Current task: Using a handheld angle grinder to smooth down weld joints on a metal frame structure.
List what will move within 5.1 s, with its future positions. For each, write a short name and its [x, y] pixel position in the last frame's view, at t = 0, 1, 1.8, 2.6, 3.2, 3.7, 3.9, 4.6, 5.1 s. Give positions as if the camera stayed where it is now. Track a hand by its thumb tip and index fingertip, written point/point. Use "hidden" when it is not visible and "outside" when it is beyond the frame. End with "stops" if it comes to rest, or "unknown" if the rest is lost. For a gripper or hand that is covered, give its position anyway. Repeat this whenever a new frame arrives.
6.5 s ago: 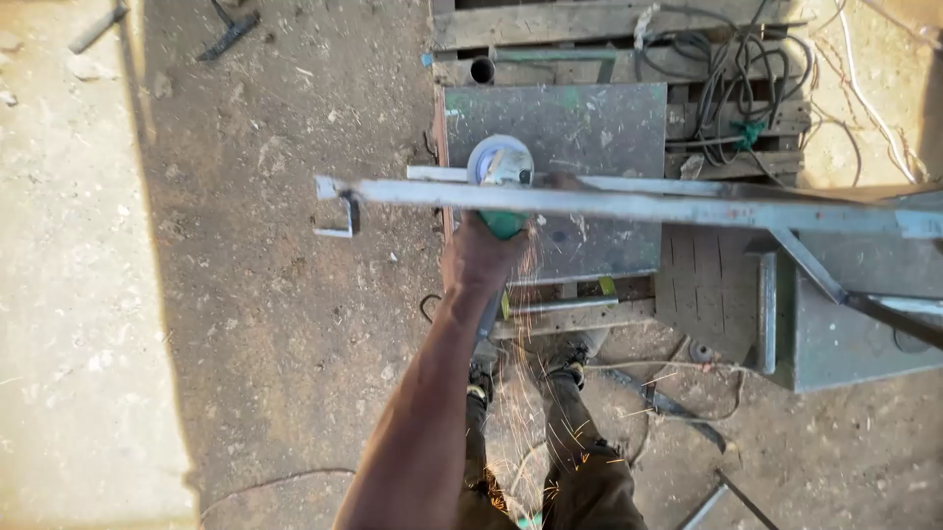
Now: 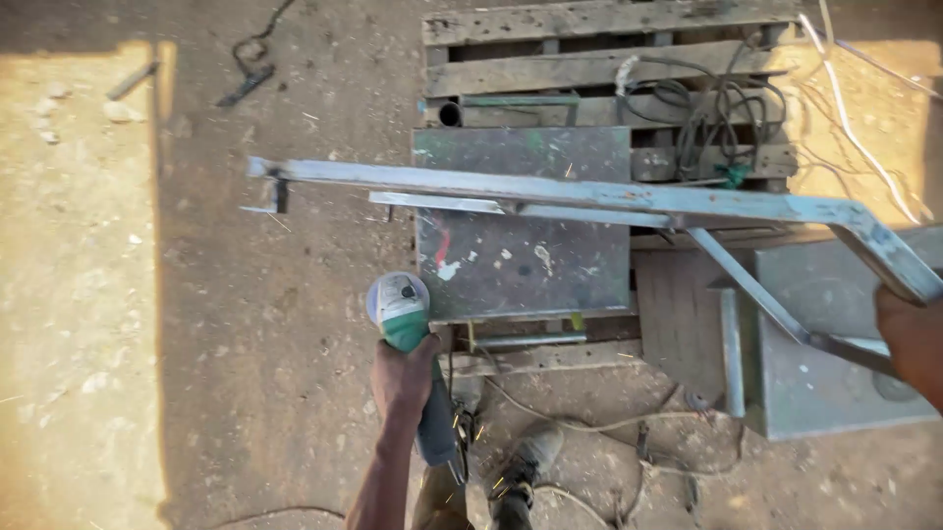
bent light-blue metal frame: [766, 206] [767, 197] [760, 203] [764, 196] [768, 194] [772, 194] [776, 189] [779, 199] [763, 205]
green and grey angle grinder: [410, 346] [571, 237] [572, 244] [580, 240] [580, 239] [590, 240] [603, 249] [583, 224] [578, 238]
left hand: [441, 322]/[412, 329] [599, 232]/[563, 236] [602, 235]/[566, 244] [606, 231]/[574, 243] [605, 225]/[584, 242] [607, 214]/[595, 231] [630, 229]/[623, 236] [598, 208]/[588, 220] [597, 209]/[594, 222]
right hand: [881, 269]/[898, 286] [887, 286]/[892, 310] [881, 287]/[886, 299] [891, 287]/[887, 312] [893, 282]/[889, 308] [893, 278]/[890, 307] [893, 275]/[908, 315] [889, 287]/[910, 329] [884, 282]/[894, 316]

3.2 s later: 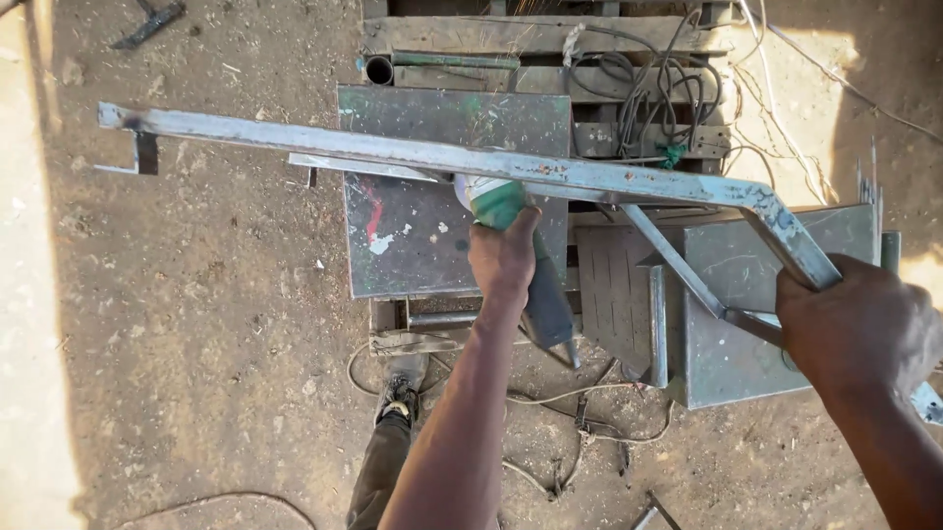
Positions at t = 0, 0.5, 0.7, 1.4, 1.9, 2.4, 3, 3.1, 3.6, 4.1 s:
bent light-blue metal frame: [693, 187] [696, 188] [701, 182] [703, 193] [689, 199] [698, 184] [688, 182] [682, 186] [670, 201] [666, 203]
green and grey angle grinder: [510, 228] [518, 229] [532, 239] [513, 213] [506, 227] [496, 271] [550, 252] [566, 253] [582, 236] [572, 250]
left hand: [534, 214]/[515, 232] [535, 202]/[525, 221] [558, 219]/[552, 226] [527, 196]/[519, 209] [525, 197]/[523, 211] [514, 253]/[504, 253] [581, 259]/[544, 240] [595, 261]/[556, 241] [609, 246]/[581, 237] [602, 268]/[561, 240]
right hand: [801, 276]/[797, 301] [800, 272]/[798, 300] [801, 269]/[812, 308] [798, 280]/[813, 321] [793, 276]/[801, 309] [797, 273]/[800, 298] [792, 282]/[786, 281] [795, 277]/[787, 278] [752, 277]/[784, 277] [758, 276]/[786, 275]

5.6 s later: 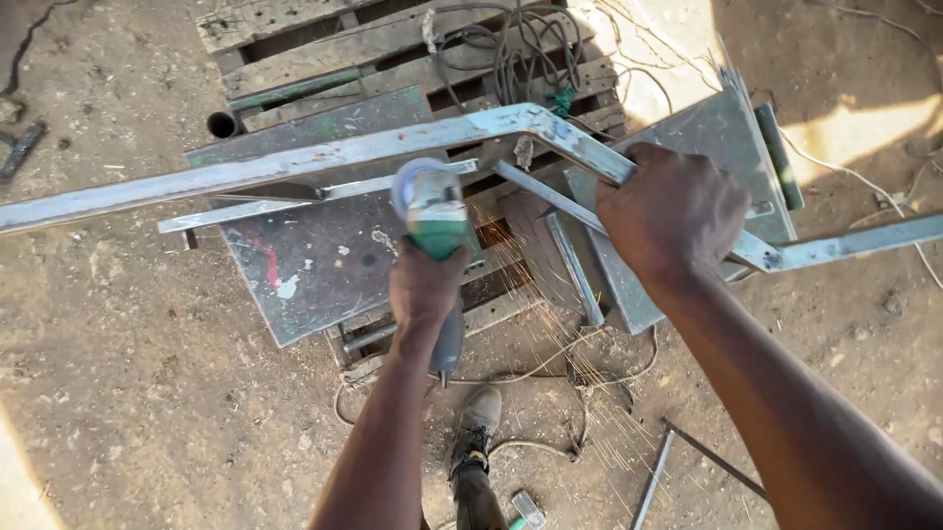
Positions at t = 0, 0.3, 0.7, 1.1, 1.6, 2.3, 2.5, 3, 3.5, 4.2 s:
bent light-blue metal frame: [486, 124] [469, 117] [462, 120] [464, 118] [470, 123] [469, 119] [468, 120] [465, 121] [466, 118] [472, 122]
green and grey angle grinder: [439, 250] [467, 294] [542, 224] [544, 193] [534, 176] [532, 173] [541, 174] [536, 166] [539, 206] [548, 211]
left hand: [471, 251]/[430, 244] [517, 294]/[471, 290] [573, 212]/[536, 222] [575, 171]/[543, 188] [584, 153]/[550, 174] [581, 147]/[550, 180] [576, 155]/[538, 188] [585, 168]/[544, 197] [571, 191]/[536, 212] [586, 192]/[550, 215]
right hand: [592, 176]/[620, 159] [589, 182]/[607, 167] [581, 180]/[601, 173] [616, 177]/[609, 160] [617, 178]/[612, 166] [606, 174]/[605, 160] [604, 172]/[608, 154] [606, 174]/[612, 153] [584, 166]/[617, 151] [619, 174]/[628, 157]

